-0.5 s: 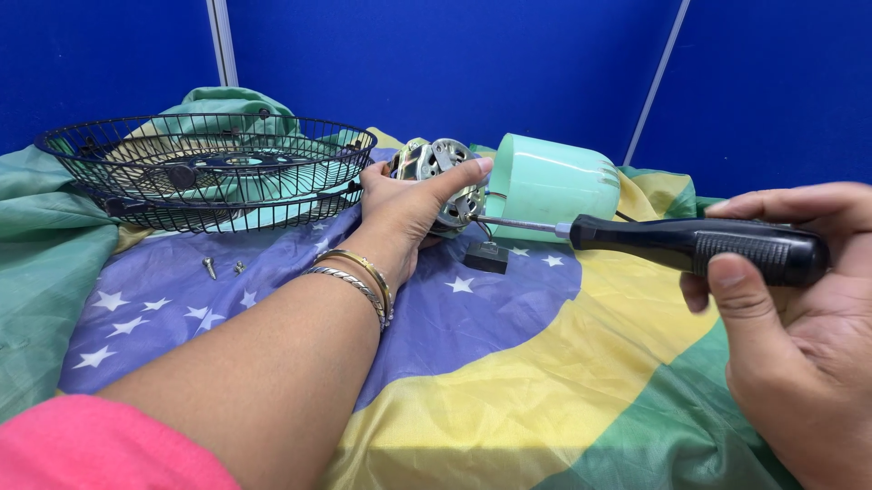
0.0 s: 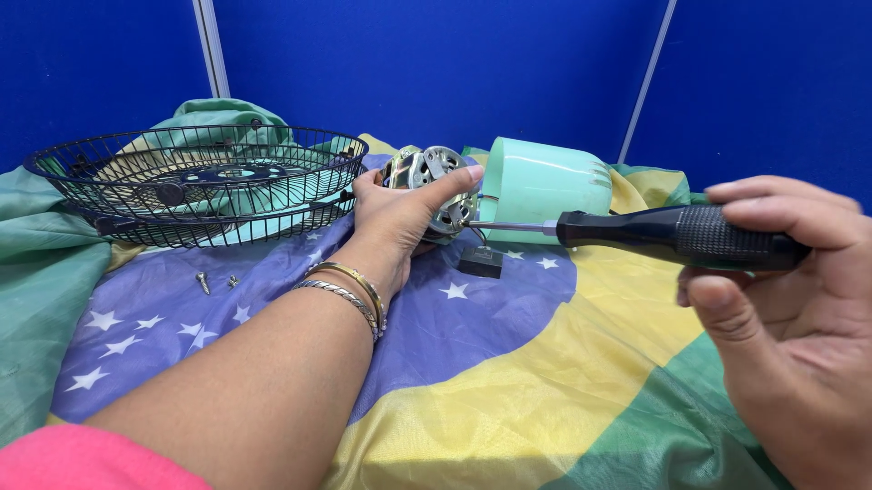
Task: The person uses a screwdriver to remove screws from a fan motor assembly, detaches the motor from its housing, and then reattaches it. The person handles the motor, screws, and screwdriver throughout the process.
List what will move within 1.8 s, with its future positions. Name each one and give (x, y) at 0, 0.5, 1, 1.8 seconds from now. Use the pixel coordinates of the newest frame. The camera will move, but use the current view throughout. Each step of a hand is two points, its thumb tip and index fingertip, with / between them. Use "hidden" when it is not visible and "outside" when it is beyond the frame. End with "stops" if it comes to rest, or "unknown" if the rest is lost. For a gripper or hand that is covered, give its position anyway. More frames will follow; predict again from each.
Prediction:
right hand: (702, 263)/(737, 203) (711, 248)/(754, 188) (704, 258)/(751, 200) (696, 255)/(746, 207)

